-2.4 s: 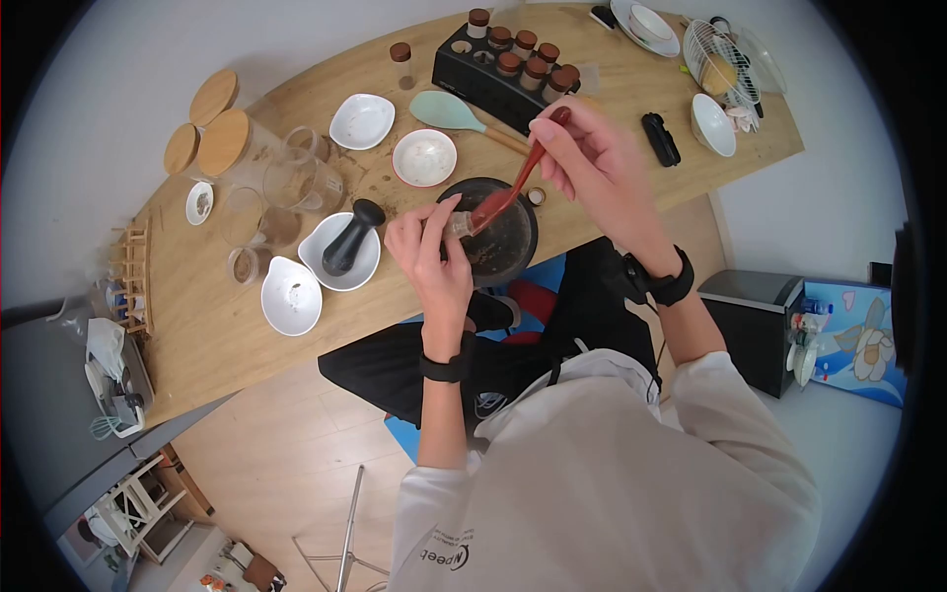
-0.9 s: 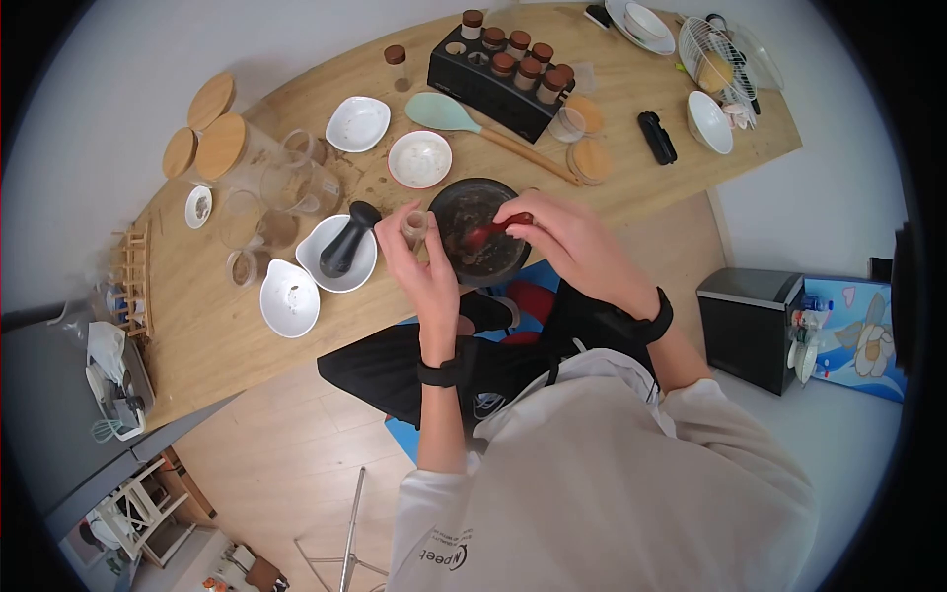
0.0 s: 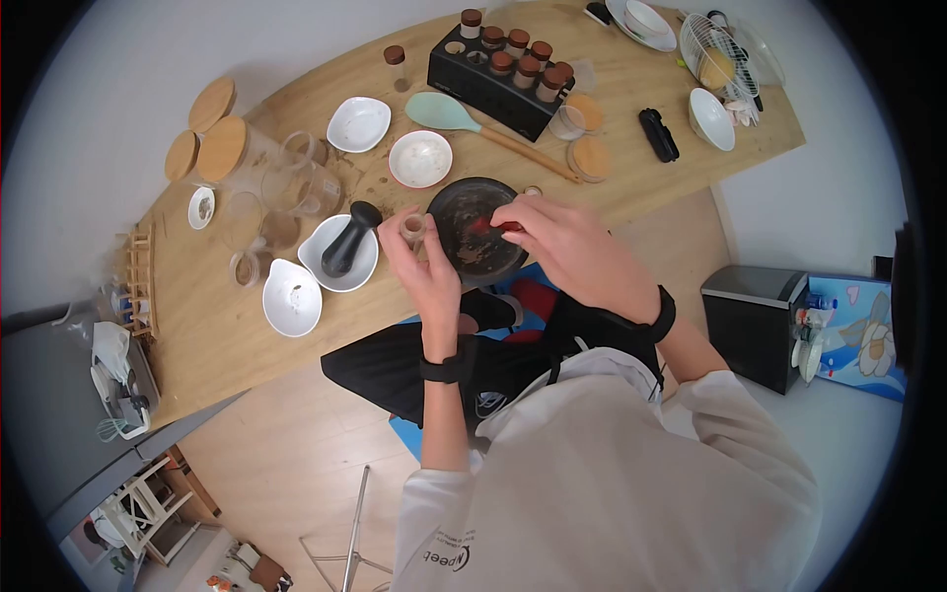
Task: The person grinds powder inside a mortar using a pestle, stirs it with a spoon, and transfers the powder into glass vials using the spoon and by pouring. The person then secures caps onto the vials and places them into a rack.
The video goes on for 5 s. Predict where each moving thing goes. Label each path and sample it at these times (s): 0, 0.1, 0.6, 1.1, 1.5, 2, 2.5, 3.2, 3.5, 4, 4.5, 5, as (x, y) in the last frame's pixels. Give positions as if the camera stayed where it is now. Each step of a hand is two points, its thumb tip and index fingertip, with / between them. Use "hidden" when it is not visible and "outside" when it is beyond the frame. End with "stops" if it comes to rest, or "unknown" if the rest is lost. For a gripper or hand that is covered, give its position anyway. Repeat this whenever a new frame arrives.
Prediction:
red spoon: (493, 226) (487, 235) (492, 223) (495, 220) (495, 219) (492, 216) (497, 219) (533, 183) (537, 182) (529, 217) (514, 209) (494, 222)
small glass vial: (413, 231) (413, 230) (407, 236) (406, 236) (407, 236) (408, 235) (411, 233) (451, 224) (448, 217) (447, 215) (403, 234) (414, 232)
left hand: (426, 219)/(414, 212) (427, 218)/(414, 212) (420, 222)/(410, 219) (420, 222)/(410, 220) (421, 223)/(411, 219) (422, 223)/(410, 220) (425, 226)/(412, 217) (446, 228)/(449, 201) (450, 221)/(446, 194) (449, 221)/(443, 190) (425, 215)/(411, 208) (427, 219)/(413, 215)
right hand: (511, 239)/(504, 224) (500, 242)/(490, 227) (520, 201)/(506, 207) (531, 181)/(514, 192) (529, 177)/(514, 190) (519, 170)/(507, 187) (530, 171)/(517, 188) (586, 148)/(565, 159) (598, 159)/(572, 161) (565, 248)/(555, 220) (539, 219)/(530, 200) (515, 242)/(504, 225)

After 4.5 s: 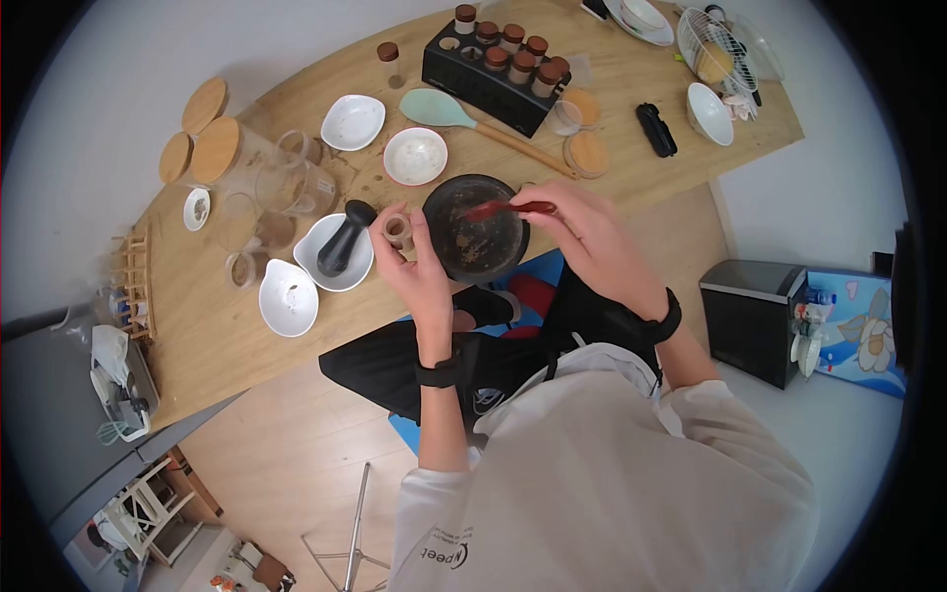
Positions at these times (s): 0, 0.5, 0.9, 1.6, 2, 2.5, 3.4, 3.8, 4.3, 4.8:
red spoon: (509, 207) (489, 220) (487, 218) (483, 221) (485, 232) (489, 226) (474, 238) (467, 247) (473, 217) (489, 198)
small glass vial: (398, 232) (409, 231) (412, 226) stops
right hand: (535, 217)/(525, 198) (510, 241)/(499, 223) (522, 251)/(508, 232) (514, 248)/(501, 221) (519, 248)/(505, 227) (519, 251)/(504, 229) (496, 250)/(491, 236) (481, 255)/(477, 239) (475, 220)/(481, 207) (490, 182)/(498, 181)

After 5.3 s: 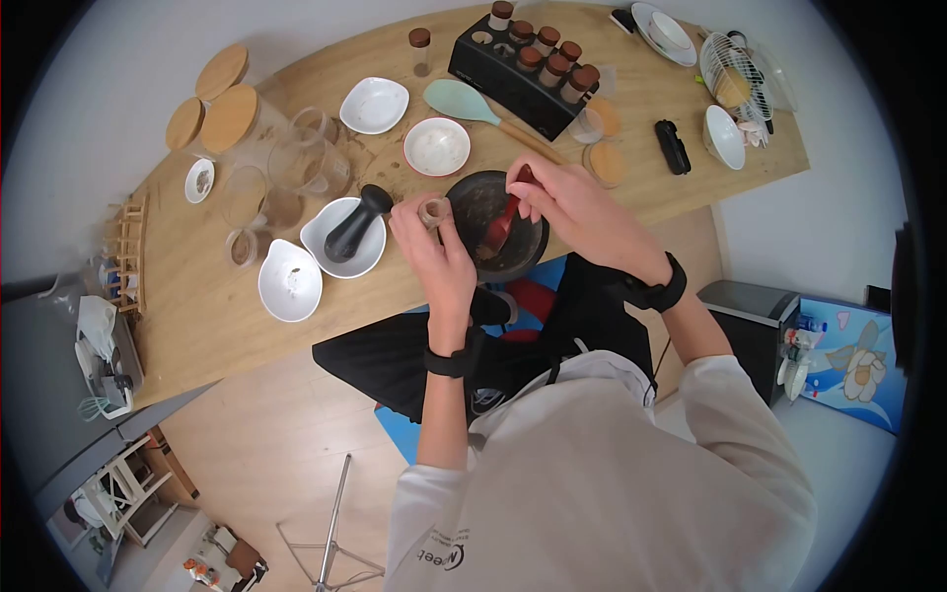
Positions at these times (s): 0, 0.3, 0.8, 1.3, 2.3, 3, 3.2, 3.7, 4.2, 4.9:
red spoon: (509, 212) (531, 212) (532, 215) (514, 215) (509, 225) (504, 223) (503, 227) (513, 212) stops
right hand: (516, 186)/(522, 190) (524, 183)/(536, 185) (526, 186)/(542, 191) (517, 195)/(521, 193) (522, 233)/(513, 219) (518, 230)/(511, 217) (517, 233)/(507, 223) (539, 184)/(522, 191) (539, 170)/(522, 182) (541, 166)/(525, 182)

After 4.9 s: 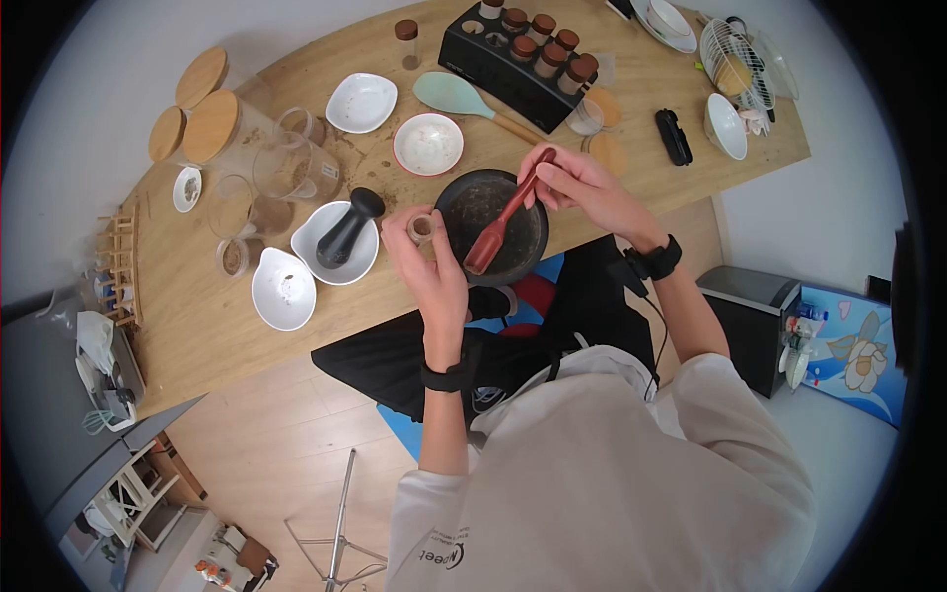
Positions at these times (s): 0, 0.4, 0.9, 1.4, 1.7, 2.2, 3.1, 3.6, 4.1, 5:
red spoon: (509, 210) (513, 216) (549, 194) (553, 194) (557, 188) (560, 181) (569, 192) (574, 190) (527, 217) (506, 231)
small glass vial: (420, 231) (420, 229) (449, 222) (470, 222) (470, 218) (466, 215) (467, 210) (466, 208) (418, 213) (419, 215)
left hand: (438, 219)/(426, 212) (437, 220)/(425, 213) (450, 223)/(452, 201) (468, 225)/(482, 198) (470, 221)/(482, 195) (470, 213)/(473, 189) (468, 217)/(472, 183) (467, 210)/(466, 180) (442, 199)/(423, 188) (435, 203)/(421, 196)
right hand: (539, 165)/(522, 181) (548, 169)/(530, 185) (605, 151)/(577, 162) (606, 146)/(582, 163) (609, 133)/(586, 150) (614, 132)/(588, 146) (602, 184)/(594, 176) (604, 200)/(599, 181) (535, 206)/(535, 202) (512, 246)/(516, 230)

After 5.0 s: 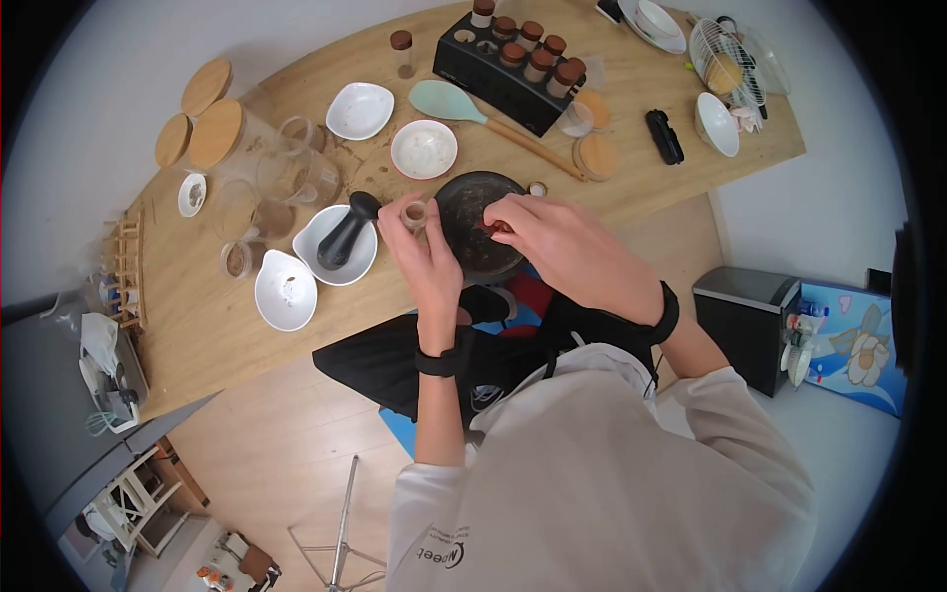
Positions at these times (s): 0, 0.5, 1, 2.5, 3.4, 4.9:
red spoon: (496, 228) (496, 223) (516, 206) (556, 214) (541, 249) (554, 281)
small glass vial: (414, 216) (409, 219) (403, 227) (385, 254) (426, 229) (476, 226)
left hand: (430, 205)/(416, 198) (423, 205)/(412, 202) (423, 216)/(411, 207) (408, 234)/(398, 230) (459, 224)/(419, 186) (505, 221)/(484, 198)
right hand: (502, 242)/(505, 227) (531, 200)/(512, 205) (555, 170)/(531, 184) (567, 198)/(555, 191) (537, 242)/(534, 231) (535, 203)/(544, 184)

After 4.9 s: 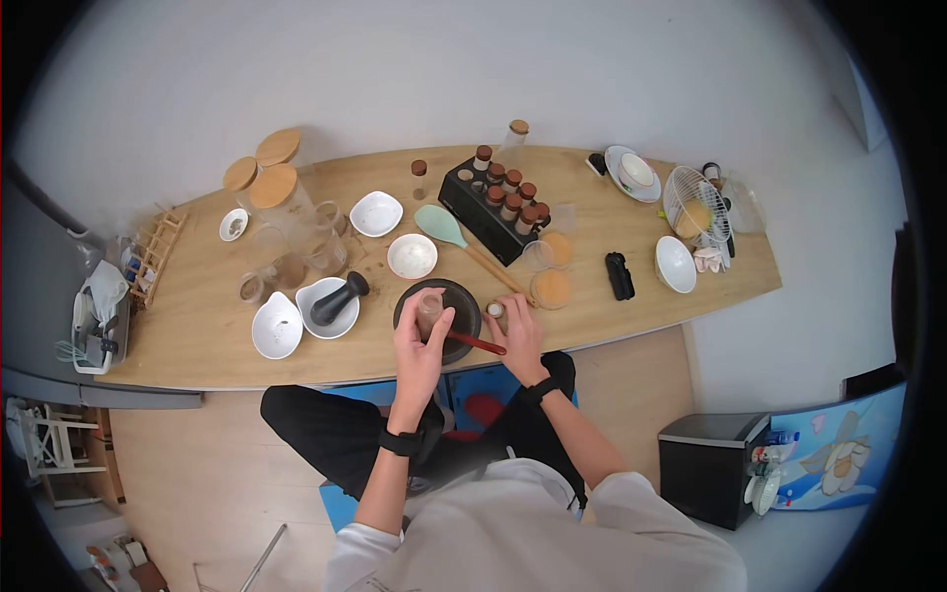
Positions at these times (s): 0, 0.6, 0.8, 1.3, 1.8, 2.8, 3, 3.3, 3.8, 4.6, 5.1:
small glass vial: (429, 312) (454, 317) (452, 316) (466, 326) (477, 329) (478, 336) (479, 337) (477, 339) (476, 345) (481, 364) (495, 385)
brown vial cap: (496, 309) (478, 302) (474, 311) (480, 320) (490, 321) (491, 332) (491, 331) (486, 335) (484, 339) (494, 363) (511, 381)
left hand: (450, 313)/(440, 294) (462, 324)/(456, 299) (458, 329)/(454, 302) (465, 338)/(466, 304) (475, 345)/(477, 309) (481, 353)/(481, 314) (482, 353)/(480, 316) (478, 355)/(478, 319) (482, 359)/(479, 327) (487, 379)/(485, 345) (506, 396)/(499, 358)
right hand: (489, 317)/(499, 302) (482, 319)/(466, 284) (477, 325)/(461, 297) (490, 333)/(469, 311) (493, 341)/(492, 316) (502, 347)/(481, 322) (503, 346)/(484, 321) (496, 349)/(480, 323) (486, 343)/(487, 324) (502, 380)/(491, 354) (513, 392)/(514, 360)

